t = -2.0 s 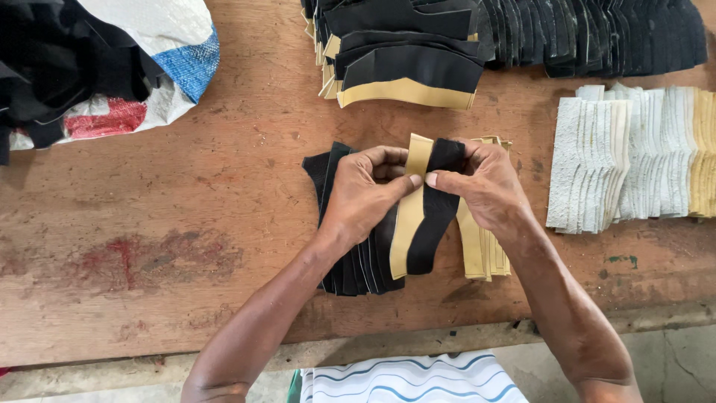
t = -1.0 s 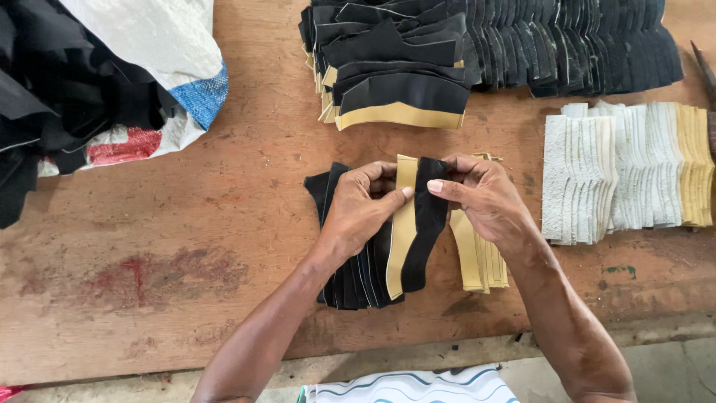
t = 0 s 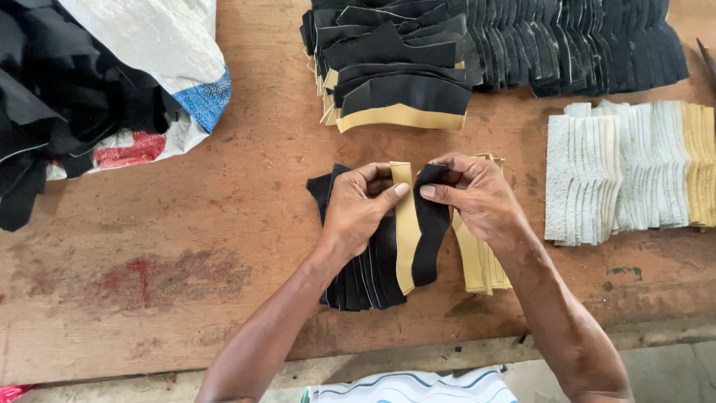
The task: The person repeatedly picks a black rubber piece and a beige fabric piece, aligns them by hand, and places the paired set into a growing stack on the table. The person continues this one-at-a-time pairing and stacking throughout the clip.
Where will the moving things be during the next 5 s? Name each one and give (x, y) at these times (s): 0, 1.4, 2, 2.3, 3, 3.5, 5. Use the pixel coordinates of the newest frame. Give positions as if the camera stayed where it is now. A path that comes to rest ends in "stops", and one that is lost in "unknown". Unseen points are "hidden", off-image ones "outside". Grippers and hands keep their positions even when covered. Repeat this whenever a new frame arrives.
beige fabric strip: (407, 227) (406, 232) (404, 233) (404, 233) (402, 236) (401, 236) (401, 243)
black rubber piece: (433, 225) (432, 231) (430, 231) (427, 232) (426, 232) (424, 233) (423, 241)

